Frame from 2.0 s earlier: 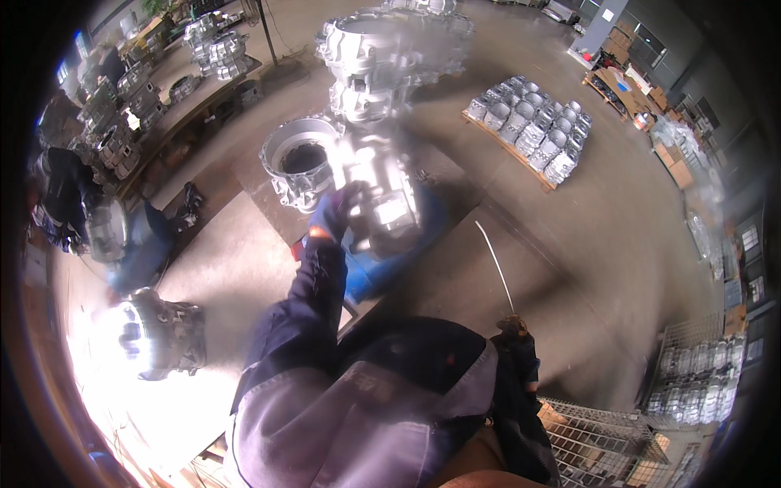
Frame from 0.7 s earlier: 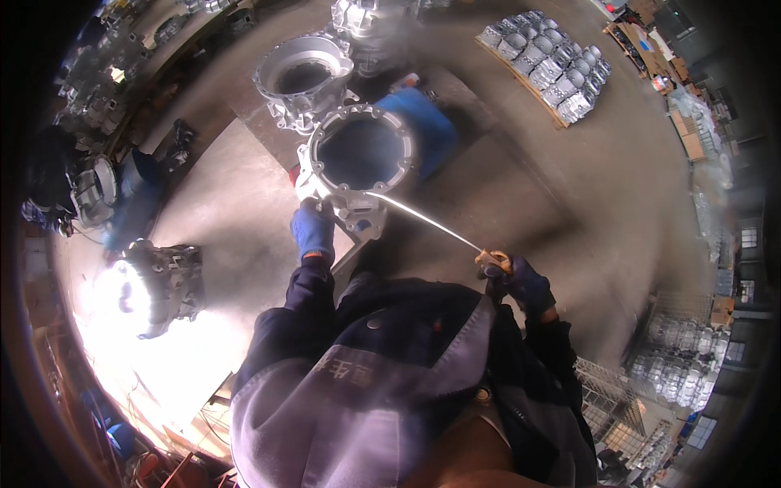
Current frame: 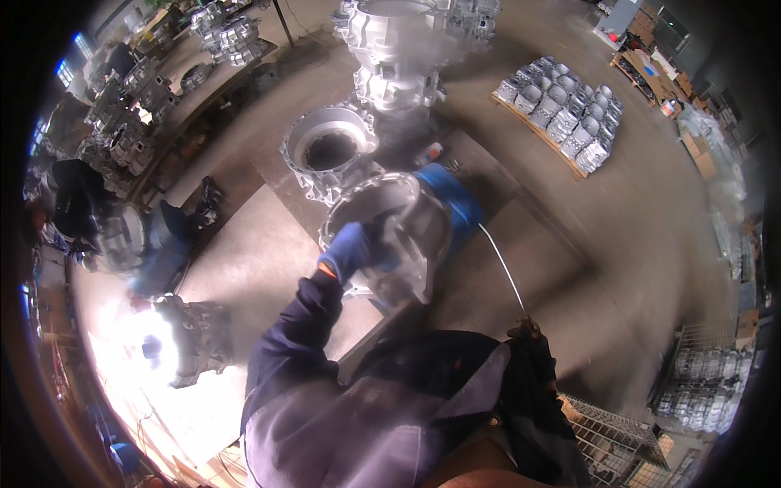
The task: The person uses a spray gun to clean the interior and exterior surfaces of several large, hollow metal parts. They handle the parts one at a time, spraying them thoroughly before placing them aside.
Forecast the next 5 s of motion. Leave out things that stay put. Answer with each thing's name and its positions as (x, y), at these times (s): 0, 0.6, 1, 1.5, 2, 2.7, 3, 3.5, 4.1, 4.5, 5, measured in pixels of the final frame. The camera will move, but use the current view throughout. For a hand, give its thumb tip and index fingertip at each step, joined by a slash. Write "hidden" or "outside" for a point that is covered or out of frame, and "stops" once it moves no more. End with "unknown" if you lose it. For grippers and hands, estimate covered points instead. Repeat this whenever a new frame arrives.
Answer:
hollow silver metal housing: (386, 238) (320, 139) stops
hollow silver metal housing: (181, 340) (181, 340) (181, 340) (181, 340) (181, 340) (177, 338) (179, 339) (184, 294) (408, 250) (403, 248) (397, 248)
orange-handled tool with long metal shaft: (522, 311) (515, 317) (501, 280) (424, 179) (418, 309) (421, 357) (414, 374) (418, 377) (471, 425) (452, 330) (491, 366)
left hand: (386, 249)/(384, 231) (332, 135)/(325, 128) (351, 155)/(340, 137) (303, 316)/(303, 319) (325, 386)/(322, 389) (187, 338)/(177, 335) (152, 313)/(149, 307) (157, 272)/(164, 260) (391, 254)/(392, 241) (375, 252)/(371, 239) (403, 232)/(401, 210)
right hand: (517, 331)/(516, 320) (507, 341)/(507, 335) (503, 299)/(496, 299) (428, 196)/(429, 197) (427, 322)/(423, 321) (422, 364)/(419, 355) (415, 376)/(414, 366) (430, 400)/(429, 387) (459, 434)/(462, 426) (462, 355)/(467, 344) (484, 391)/(483, 376)

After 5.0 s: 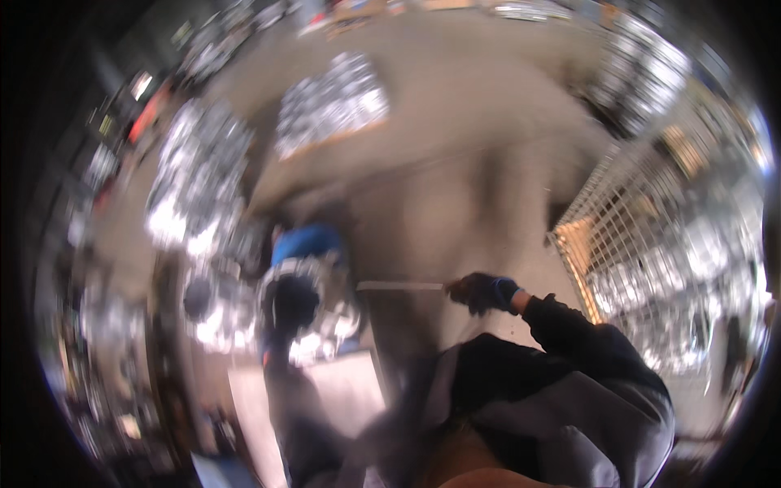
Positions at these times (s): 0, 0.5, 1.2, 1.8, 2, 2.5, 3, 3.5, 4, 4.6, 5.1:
hollow silver metal housing: (310, 309) (297, 297) (308, 298) stops
orange-handled tool with long metal shaft: (442, 287) (382, 280) (404, 271) (408, 289) (404, 284) (401, 286) (403, 289) (407, 291) (405, 290) (403, 291) (413, 294)
left hand: (301, 296)/(286, 288) (343, 241)/(331, 230) (345, 255)/(331, 243) (328, 307)/(319, 289) (328, 306)/(320, 292) stops
right hand: (461, 304)/(451, 298) (409, 288)/(401, 277) (423, 277)/(422, 277) (423, 308)/(417, 304) (416, 296)/(413, 301) (407, 296)/(405, 300) (412, 297)/(408, 301) (424, 302)/(417, 304) (415, 299)/(412, 303) (414, 298)/(414, 304) (425, 308)/(421, 307)

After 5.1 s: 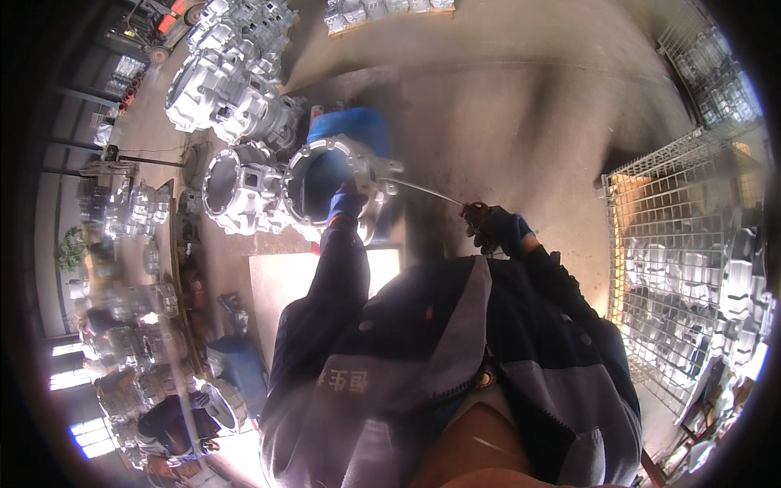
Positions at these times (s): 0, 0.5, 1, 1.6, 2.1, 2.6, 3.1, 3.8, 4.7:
hollow silver metal housing: (337, 187) (337, 187) (341, 188) (348, 172) (343, 158) (345, 162) (344, 164) (342, 166) (352, 165)
orange-handled tool with long metal shaft: (459, 204) (459, 205) (449, 169) (488, 200) (468, 218) (470, 213) (464, 203) (473, 201) (467, 222)
left hand: (362, 198)/(360, 181) (367, 196)/(360, 181) (362, 214)/(359, 204) (375, 187)/(368, 175) (359, 186)/(348, 169) (359, 186)/(347, 182) (360, 189)/(347, 182) (367, 162)/(357, 167) (373, 189)/(362, 191)
right hand: (468, 223)/(464, 219) (484, 229)/(474, 219) (468, 178)/(466, 182) (506, 216)/(495, 205) (483, 237)/(476, 227) (475, 239)/(469, 228) (481, 229)/(473, 224) (489, 218)/(481, 218) (478, 233)/(470, 235)

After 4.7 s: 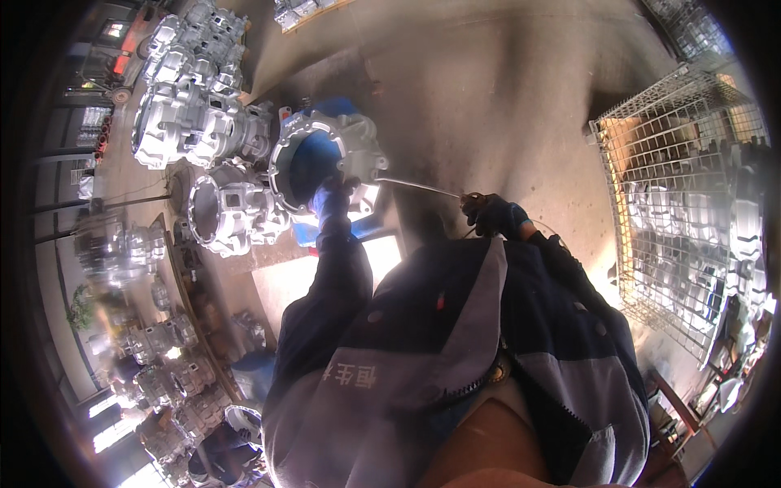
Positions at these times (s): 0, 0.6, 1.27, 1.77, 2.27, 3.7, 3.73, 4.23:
hollow silver metal housing: (326, 165) (324, 168) (308, 184) (320, 173) (317, 165) (274, 182) (276, 180) (283, 170)
orange-handled tool with long metal shaft: (458, 196) (459, 191) (349, 193) (453, 121) (519, 165) (357, 143) (352, 125) (400, 167)
left hand: (355, 182)/(345, 186) (358, 181)/(347, 180) (304, 247)/(297, 247) (306, 141)/(308, 140) (302, 126)/(303, 122) (248, 147)/(222, 134) (248, 146)/(223, 133) (242, 128)/(224, 122)
right hand: (471, 205)/(464, 209) (477, 203)/(472, 211) (360, 203)/(362, 186) (468, 133)/(459, 130) (518, 181)/(516, 174) (376, 156)/(374, 154) (368, 144)/(367, 145) (425, 183)/(421, 184)

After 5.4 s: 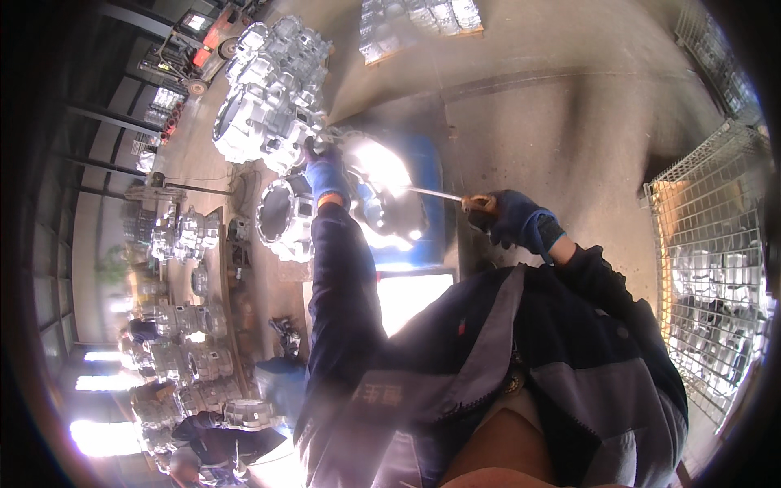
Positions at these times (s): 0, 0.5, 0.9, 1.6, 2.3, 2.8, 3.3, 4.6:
orange-handled tool with long metal shaft: (461, 200) (442, 186) (451, 169) (447, 165) (440, 148) (441, 139) (439, 138) (441, 149)
left hand: (333, 144)/(313, 135) (329, 145)/(313, 138) (329, 147)/(317, 133) (325, 143)/(316, 130) (333, 145)/(325, 138) (311, 144)/(318, 134) (316, 142)/(321, 134) (326, 148)/(320, 139)
right hand: (474, 206)/(475, 213) (459, 201)/(456, 191) (455, 186)/(457, 183) (449, 174)/(448, 176) (448, 168)/(443, 163) (447, 166)/(446, 153) (442, 157)/(439, 140) (440, 164)/(438, 161)

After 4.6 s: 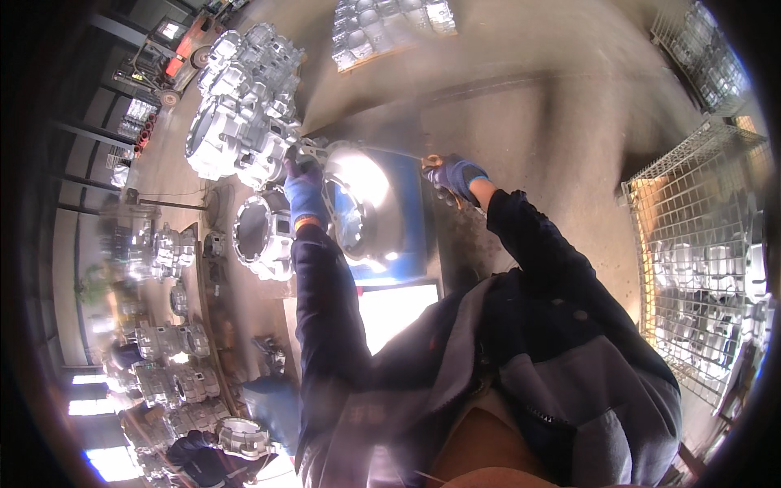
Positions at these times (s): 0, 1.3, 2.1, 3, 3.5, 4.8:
orange-handled tool with long metal shaft: (421, 160) (431, 173) (465, 220) (484, 243) (473, 234) (442, 185)
left hand: (302, 163)/(295, 153) (286, 159)/(292, 150) (298, 152)/(293, 146) (299, 150)/(289, 142) (309, 157)/(307, 152) (303, 156)/(300, 148)
right hand: (421, 176)/(419, 172) (433, 195)/(433, 190) (474, 235)/(472, 230) (503, 270)/(489, 257) (500, 264)/(481, 251) (449, 214)/(444, 204)

